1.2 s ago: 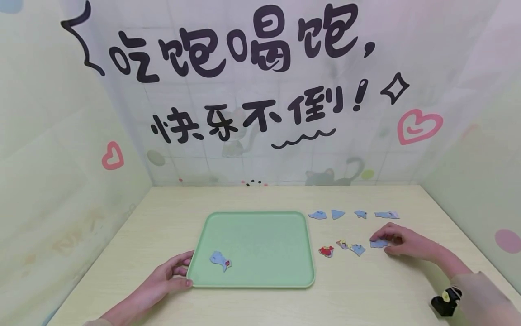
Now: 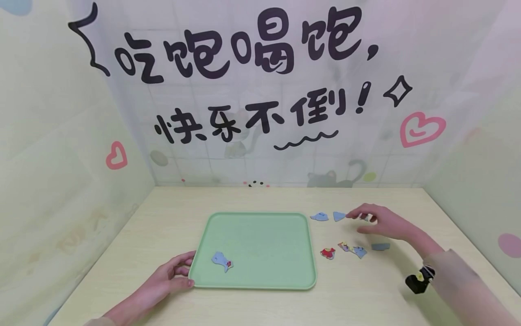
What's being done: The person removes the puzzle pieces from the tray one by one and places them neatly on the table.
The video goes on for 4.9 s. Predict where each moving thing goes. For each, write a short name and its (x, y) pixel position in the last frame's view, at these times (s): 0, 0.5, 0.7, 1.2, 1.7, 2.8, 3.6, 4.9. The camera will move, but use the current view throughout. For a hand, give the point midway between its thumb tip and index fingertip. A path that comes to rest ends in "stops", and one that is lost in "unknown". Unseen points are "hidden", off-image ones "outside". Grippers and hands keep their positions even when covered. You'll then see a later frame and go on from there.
blue puzzle piece with red spot: (221, 261) (221, 261) (221, 261) (221, 261) (221, 261) (220, 268) (230, 261) (293, 226)
right hand: (342, 223) (296, 211) (276, 212) (232, 224) (212, 254) (218, 265) (230, 260) (292, 229)

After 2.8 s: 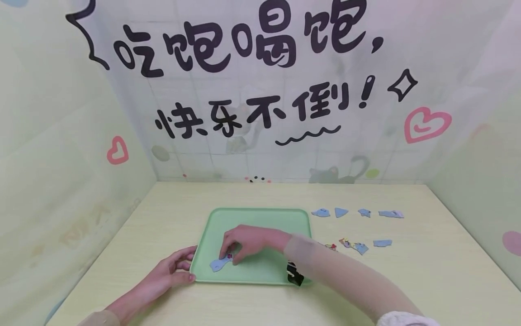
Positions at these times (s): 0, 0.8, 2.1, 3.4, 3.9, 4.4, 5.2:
blue puzzle piece with red spot: (221, 263) (230, 256) (294, 221) (390, 219) (402, 230) (406, 239) (409, 243)
right hand: (218, 260) (230, 255) (293, 224) (387, 226) (399, 233) (403, 242) (407, 246)

